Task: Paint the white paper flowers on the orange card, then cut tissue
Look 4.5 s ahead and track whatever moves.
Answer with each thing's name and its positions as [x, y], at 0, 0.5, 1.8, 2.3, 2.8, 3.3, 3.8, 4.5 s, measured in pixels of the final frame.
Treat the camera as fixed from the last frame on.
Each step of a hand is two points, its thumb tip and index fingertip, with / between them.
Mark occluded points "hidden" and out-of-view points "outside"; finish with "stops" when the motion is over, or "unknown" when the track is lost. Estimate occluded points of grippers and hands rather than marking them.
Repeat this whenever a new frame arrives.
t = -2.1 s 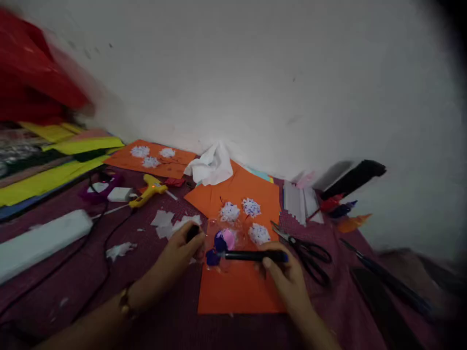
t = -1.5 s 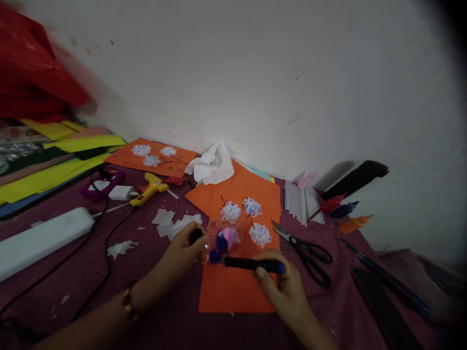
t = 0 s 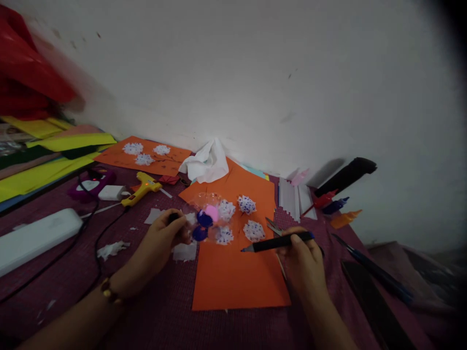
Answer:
clear plastic paint palette: [208, 219] [209, 220] [218, 243] [219, 243] [221, 239] [206, 211] [225, 267] [225, 267]
black pen with blue end: [278, 242] [265, 242] [266, 241] [277, 241] [276, 233] [280, 232] [282, 255] [264, 269]
black pen cap: [174, 220] [175, 221] hidden hidden hidden [178, 236] [191, 246] [194, 250]
left hand: [190, 220]/[185, 224] [190, 221]/[186, 224] [200, 231]/[194, 237] [201, 230]/[196, 237] [202, 232]/[197, 238] [192, 223]/[185, 230] [210, 249]/[203, 250] [212, 252]/[204, 253]
right hand: [290, 234]/[285, 236] [273, 236]/[270, 238] [274, 236]/[272, 236] [290, 236]/[285, 236] [287, 239]/[283, 234] [287, 239]/[286, 233] [300, 254]/[293, 252] [270, 270]/[267, 267]

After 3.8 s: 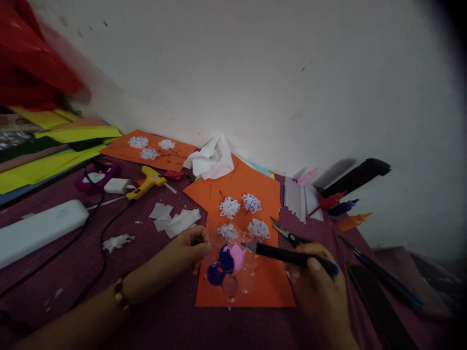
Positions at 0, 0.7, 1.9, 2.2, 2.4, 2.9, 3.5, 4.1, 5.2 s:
clear plastic paint palette: [230, 265] [230, 265] [227, 258] [226, 256] [231, 252] [217, 220] [218, 223] [221, 226] hidden
black pen with blue end: [289, 257] [270, 270] [260, 272] [259, 273] [274, 264] [283, 249] [276, 259] [278, 256] [285, 246]
black pen cap: [196, 243] [198, 246] [198, 247] [198, 246] [195, 240] [184, 234] [185, 236] [187, 237] hidden
left hand: [215, 247]/[207, 248] [217, 249]/[208, 250] [216, 251]/[209, 252] [217, 250]/[211, 252] [215, 241]/[206, 244] [199, 221]/[191, 226] [200, 223]/[193, 228] [202, 227]/[195, 230] unknown
right hand: [308, 257]/[300, 254] [276, 271]/[274, 268] [264, 281]/[260, 270] [263, 285]/[259, 274] [283, 269]/[279, 264] [292, 240]/[289, 245] [282, 249]/[281, 253] [285, 246]/[282, 250] [303, 235]/[296, 241]

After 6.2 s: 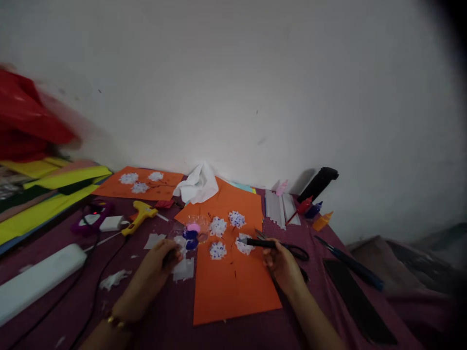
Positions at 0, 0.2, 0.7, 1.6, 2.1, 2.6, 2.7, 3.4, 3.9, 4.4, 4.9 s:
clear plastic paint palette: [192, 234] [200, 235] [202, 230] [201, 241] stops
black pen with blue end: [260, 243] [271, 241] [261, 223] [227, 235] [257, 218] [262, 244] [261, 244] [262, 245] [256, 247] [262, 241] [267, 235]
black pen cap: [169, 259] [178, 259] [179, 243] [178, 251] hidden hidden hidden hidden hidden hidden hidden
left hand: [182, 247]/[176, 251] [189, 244]/[182, 249] [195, 237]/[189, 245] [193, 246]/[188, 251] [190, 238]/[182, 251] stops
right hand: [277, 243]/[269, 241] [280, 241]/[276, 241] [264, 219]/[261, 218] [230, 236]/[229, 231] [261, 213]/[259, 214] [265, 241]/[265, 241] [265, 242]/[263, 242] [264, 245]/[262, 242] [256, 248]/[253, 248] unknown

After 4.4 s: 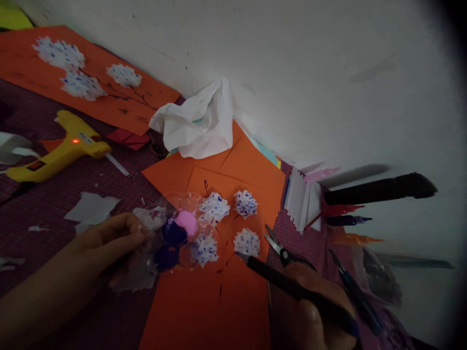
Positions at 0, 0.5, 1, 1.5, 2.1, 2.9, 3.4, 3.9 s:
clear plastic paint palette: [180, 233] [178, 231] [174, 223] [170, 247] [184, 304] [185, 313] [162, 256] [171, 261]
black pen with blue end: [284, 274] [293, 262] [283, 266] [325, 341] outside [245, 334] [266, 306] [249, 290]
black pen cap: hidden hidden [116, 259] hidden hidden hidden [86, 302] [99, 301]
left hand: [152, 235]/[136, 244] [150, 231]/[135, 242] [152, 229]/[132, 241] [145, 255]/[127, 261] [155, 309]/[134, 311] [163, 305]/[143, 307] [129, 264]/[112, 271] [139, 265]/[117, 269]

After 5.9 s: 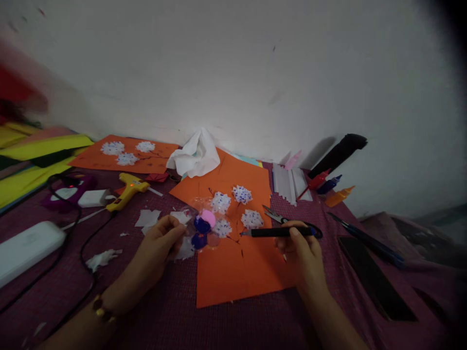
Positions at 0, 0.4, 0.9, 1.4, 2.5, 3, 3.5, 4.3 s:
clear plastic paint palette: hidden [212, 238] [217, 242] [218, 243] [201, 219] stops
black pen with blue end: [277, 232] [258, 246] [250, 254] [253, 256] [264, 239] [260, 238] [269, 242] [260, 229]
right hand: [290, 228]/[285, 228] [268, 246]/[264, 241] [258, 256]/[253, 251] [262, 254]/[257, 251] [270, 239]/[267, 236] [266, 238]/[263, 236] [274, 239]/[271, 241] [266, 232]/[262, 226]

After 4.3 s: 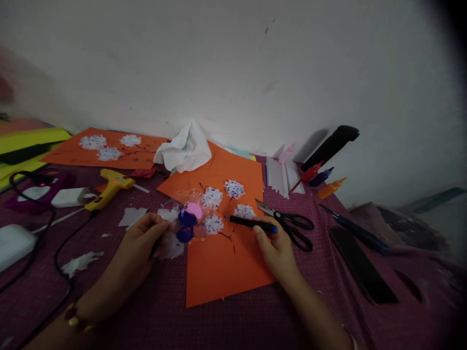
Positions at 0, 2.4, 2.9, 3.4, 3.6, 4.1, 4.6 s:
black pen with blue end: [251, 224] [262, 233] [261, 232] [263, 238] [266, 239] [265, 229] [263, 230]
right hand: [257, 227]/[253, 221] [267, 231]/[263, 231] [267, 231]/[263, 229] [267, 232]/[265, 236] [271, 230]/[270, 235] [269, 226]/[267, 225] [269, 226]/[266, 226]

